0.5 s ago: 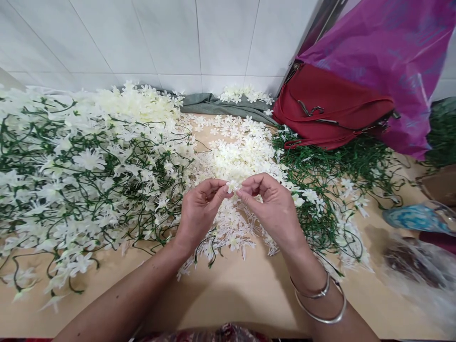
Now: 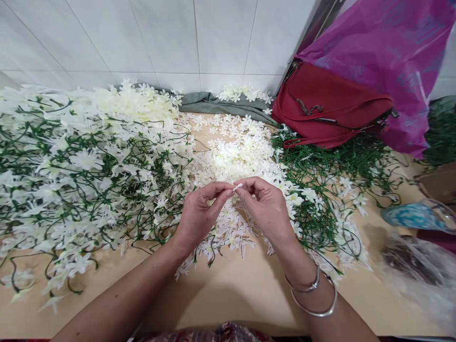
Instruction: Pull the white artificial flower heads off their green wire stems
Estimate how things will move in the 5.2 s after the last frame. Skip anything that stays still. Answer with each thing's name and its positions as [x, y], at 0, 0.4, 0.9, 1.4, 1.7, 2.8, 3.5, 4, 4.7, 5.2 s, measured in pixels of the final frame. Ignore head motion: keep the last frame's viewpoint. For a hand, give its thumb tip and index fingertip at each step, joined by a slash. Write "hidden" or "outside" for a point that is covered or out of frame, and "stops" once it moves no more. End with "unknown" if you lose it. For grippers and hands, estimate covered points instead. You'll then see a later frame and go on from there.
white artificial flower head: [236, 187] [258, 178] [262, 189] [261, 183] [333, 159] [280, 171] [299, 150] [261, 178] [253, 187] [255, 187]
bunch of green wire stems: hidden hidden hidden hidden hidden [280, 143] [248, 176] [237, 177] stops
single green wire stem: hidden hidden hidden hidden hidden hidden hidden [176, 226] [136, 256] [145, 232]
left hand: [231, 192]/[234, 190] [233, 198]/[238, 196] [228, 212]/[226, 217] [224, 189]/[226, 189] [240, 178]/[242, 177] [261, 147]/[281, 122] [226, 168]/[233, 162] [218, 196]/[220, 182] [159, 193]/[175, 175] [192, 203]/[202, 198]
right hand: [237, 188]/[237, 186] [256, 175]/[260, 179] [260, 190]/[264, 193] [258, 182]/[263, 183] [326, 161]/[335, 166] [281, 175]/[286, 180] [293, 154]/[300, 157] [262, 179]/[268, 183] [255, 191]/[256, 193] [257, 192]/[263, 192]

